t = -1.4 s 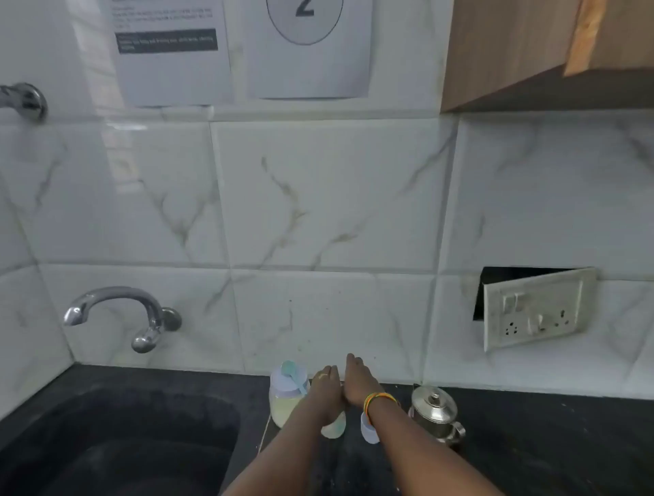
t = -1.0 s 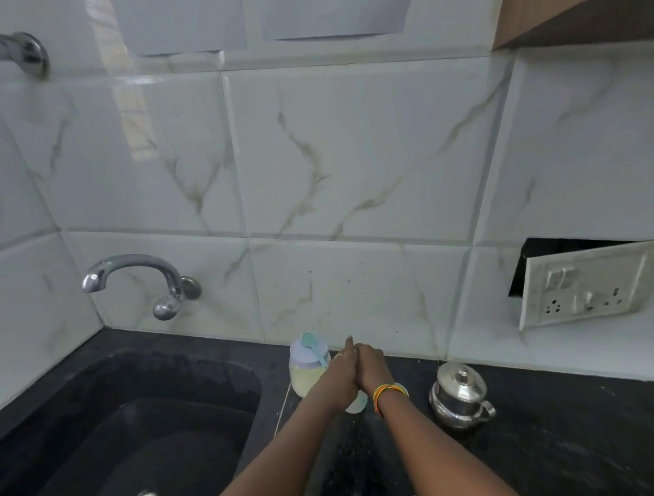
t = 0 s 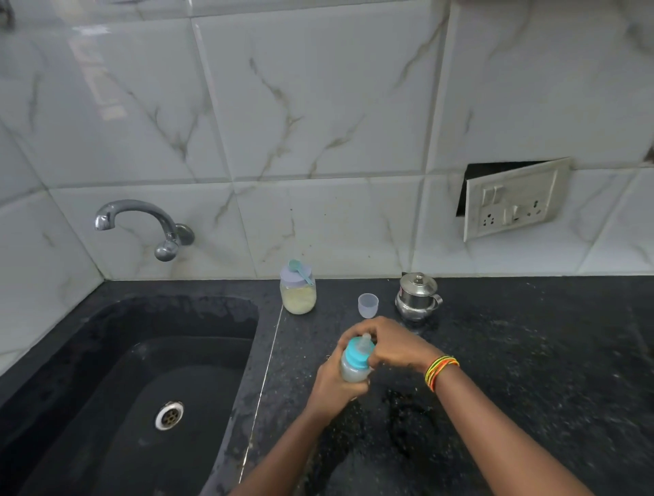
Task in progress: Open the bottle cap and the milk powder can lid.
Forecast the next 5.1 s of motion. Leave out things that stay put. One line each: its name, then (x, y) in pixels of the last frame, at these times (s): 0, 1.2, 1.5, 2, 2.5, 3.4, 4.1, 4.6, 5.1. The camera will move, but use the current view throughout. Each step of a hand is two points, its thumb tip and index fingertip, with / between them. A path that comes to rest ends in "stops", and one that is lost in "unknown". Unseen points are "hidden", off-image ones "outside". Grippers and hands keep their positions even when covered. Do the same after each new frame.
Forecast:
clear plastic baby bottle: (355, 370) (358, 376) (348, 371) (344, 380) stops
blue bottle cap with nipple: (359, 351) (357, 358) (381, 342) (408, 392) stops
clear jar of milk powder: (298, 297) (298, 297) (298, 297) (298, 297) (298, 297) (298, 295) (302, 330) (305, 330) (309, 328)
lavender jar lid: (296, 274) (296, 274) (296, 274) (296, 274) (296, 274) (295, 273) (303, 303) (303, 301) (315, 305)
small light blue spoon: (299, 269) (299, 269) (299, 269) (299, 269) (299, 269) (298, 269) (324, 281) (310, 277) (317, 253)
left hand: (366, 386)/(360, 351) (370, 391)/(365, 362) (367, 390)/(347, 356) (359, 399)/(340, 364) (318, 384)/(307, 342) (315, 302)/(285, 277) (323, 340)/(294, 304) (325, 345)/(299, 304) (325, 347)/(307, 300)
right hand: (371, 365)/(338, 341) (344, 365)/(358, 347) (368, 360)/(378, 338) (408, 409)/(405, 379) (364, 353)/(377, 337) (306, 276)/(312, 275) (289, 297)/(316, 295) (284, 310)/(307, 292) (299, 291)/(317, 272)

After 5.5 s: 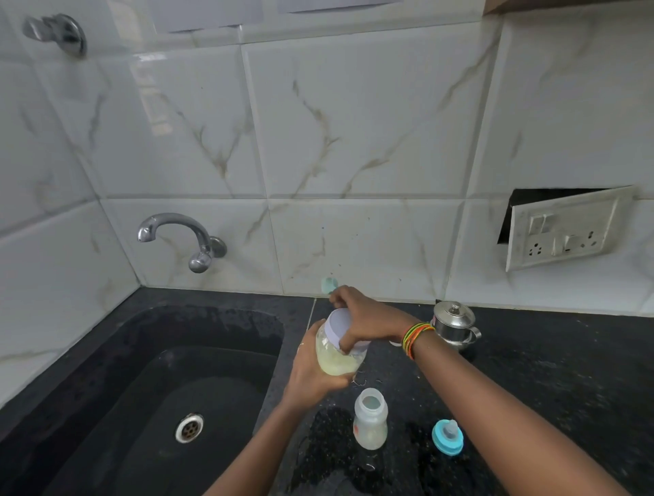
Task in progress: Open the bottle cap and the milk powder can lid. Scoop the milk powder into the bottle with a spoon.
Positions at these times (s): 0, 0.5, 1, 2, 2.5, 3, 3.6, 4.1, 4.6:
lavender jar lid: (343, 327) (344, 322) (349, 326) (408, 392) (407, 399) stops
small light blue spoon: (330, 286) (335, 284) (357, 303) (397, 339) (347, 346) (339, 363) (341, 363) (339, 368) (344, 347)
left hand: (355, 376)/(340, 327) (359, 370)/(344, 327) (356, 368)/(347, 324) (351, 387)/(326, 333) (354, 385)/(331, 328) (354, 386)/(331, 329) (353, 388)/(332, 333) (355, 387)/(343, 339) (352, 386)/(333, 337)
right hand: (336, 343)/(333, 305) (336, 339)/(338, 303) (328, 322)/(347, 299) (399, 362)/(396, 349) (366, 342)/(358, 342) (359, 360)/(344, 354) (352, 359)/(341, 352) (352, 367)/(342, 367) (367, 347)/(359, 347)

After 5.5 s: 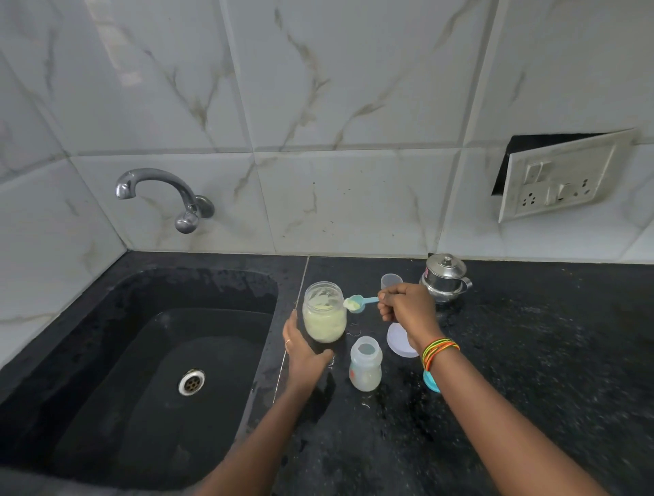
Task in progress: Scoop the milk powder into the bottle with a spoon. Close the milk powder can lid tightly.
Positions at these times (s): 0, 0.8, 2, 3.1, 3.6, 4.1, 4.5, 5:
clear plastic baby bottle: (365, 364) (370, 361) (373, 348) (367, 352) stops
lavender jar lid: (403, 341) (403, 341) (403, 341) (403, 341) (402, 335) (372, 285) (318, 283) (315, 286)
small light blue spoon: (361, 303) (376, 338) (377, 324) (414, 313) (405, 300) (376, 259) (316, 260) (317, 261)
left hand: (333, 355)/(296, 315) (385, 373)/(373, 337) (393, 351)/(371, 321) (383, 373)/(361, 330) (313, 364)/(311, 335) (342, 334)/(302, 299) (348, 325)/(314, 290) (346, 325)/(314, 292)
right hand: (385, 299)/(378, 299) (393, 316)/(384, 318) (402, 359)/(403, 356) (432, 323)/(427, 319) (391, 357)/(398, 314) (358, 309)/(365, 272) (316, 311)/(312, 278) (308, 314)/(316, 282)

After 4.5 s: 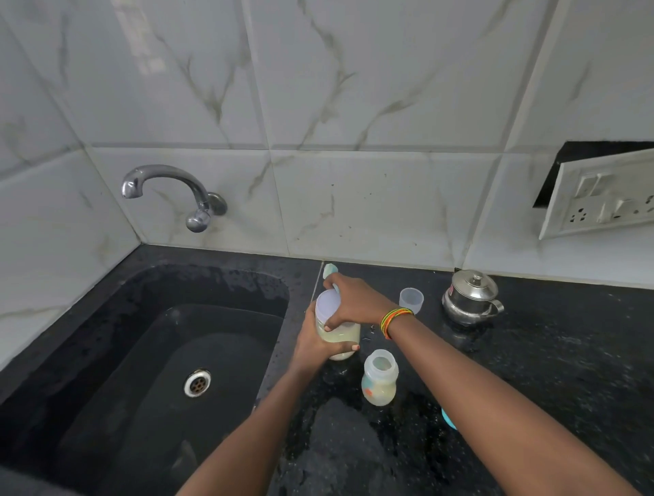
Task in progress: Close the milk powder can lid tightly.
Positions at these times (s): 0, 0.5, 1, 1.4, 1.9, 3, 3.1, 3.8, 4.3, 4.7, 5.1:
clear jar of milk powder: (338, 335) (340, 338) (339, 338) (339, 337) (340, 338) (338, 341) (340, 337) (344, 292) stops
lavender jar lid: (330, 307) (328, 311) (330, 312) (332, 312) (331, 311) (326, 311) (332, 306) (342, 269) stops
small light blue spoon: (330, 272) (331, 273) (330, 267) (357, 267) (339, 266) (318, 276) (328, 270) (347, 251) (345, 256) stops
left hand: (361, 348)/(326, 303) (358, 346)/(326, 305) (358, 346)/(328, 306) (357, 347)/(328, 307) (357, 347)/(324, 305) (356, 341)/(332, 303) (360, 339)/(337, 298) (364, 290)/(338, 263) (367, 290)/(342, 263) (353, 310)/(329, 272) (339, 367)/(343, 320)
right hand: (327, 329)/(325, 290) (317, 331)/(329, 295) (328, 327)/(330, 290) (320, 319)/(343, 282) (318, 322)/(335, 279) (314, 324)/(324, 296) (317, 323)/(328, 289) (362, 264)/(364, 262) (357, 267)/(360, 270) (363, 269)/(372, 277) (396, 301)/(398, 307)

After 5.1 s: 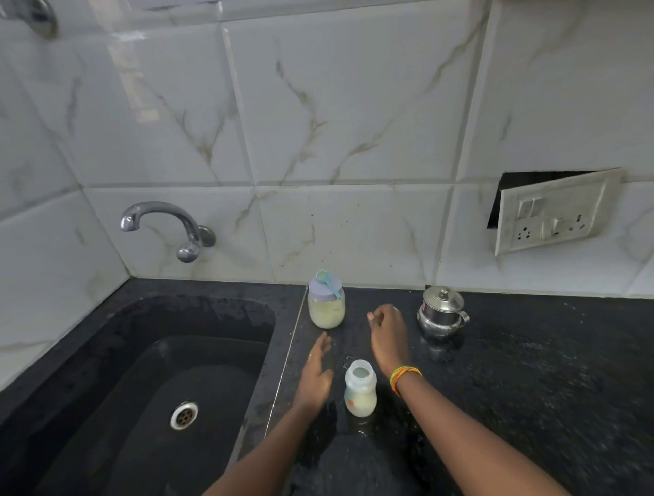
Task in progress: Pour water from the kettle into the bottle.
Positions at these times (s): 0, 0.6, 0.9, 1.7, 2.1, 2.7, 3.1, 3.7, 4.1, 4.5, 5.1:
small steel kettle: (440, 312) (440, 313) (438, 312) (414, 339) (400, 360) (405, 361) (404, 360) (404, 358) stops
left hand: (323, 382)/(325, 337) (372, 409)/(355, 362) (375, 408)/(361, 370) (376, 409)/(362, 371) (375, 412)/(360, 368) (374, 412)/(358, 371) (372, 412)/(358, 373) (371, 402)/(358, 371) (366, 392)/(360, 371) (371, 399)/(360, 372) (373, 402)/(362, 367)
right hand: (371, 315)/(374, 320) (442, 315)/(463, 318) (436, 310)/(451, 321) (422, 349)/(442, 338) (402, 364)/(418, 345) (393, 358)/(412, 342) (387, 356)/(408, 338) (384, 356)/(403, 337) (385, 356)/(404, 341) (382, 356)/(404, 339) (380, 351)/(403, 333)

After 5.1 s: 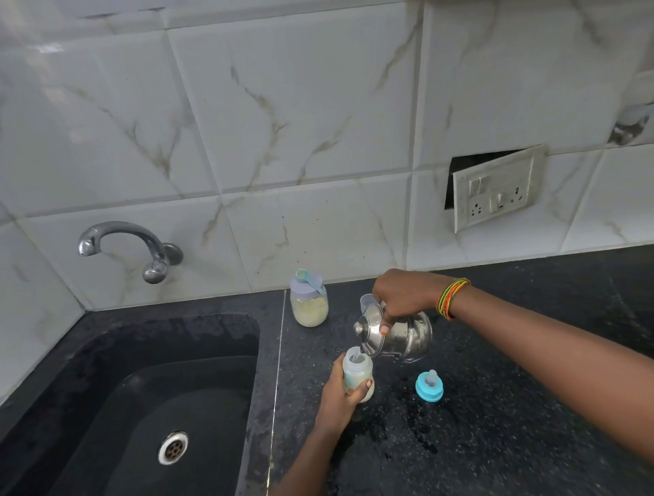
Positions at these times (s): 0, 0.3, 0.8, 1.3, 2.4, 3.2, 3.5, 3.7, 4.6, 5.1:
small steel kettle: (394, 332) (395, 327) (398, 317) (396, 309) (392, 298) stops
right hand: (376, 331)/(393, 311) (372, 321)/(388, 304) (370, 305)/(386, 294) (370, 295)/(392, 283) (365, 282)/(389, 267) stops

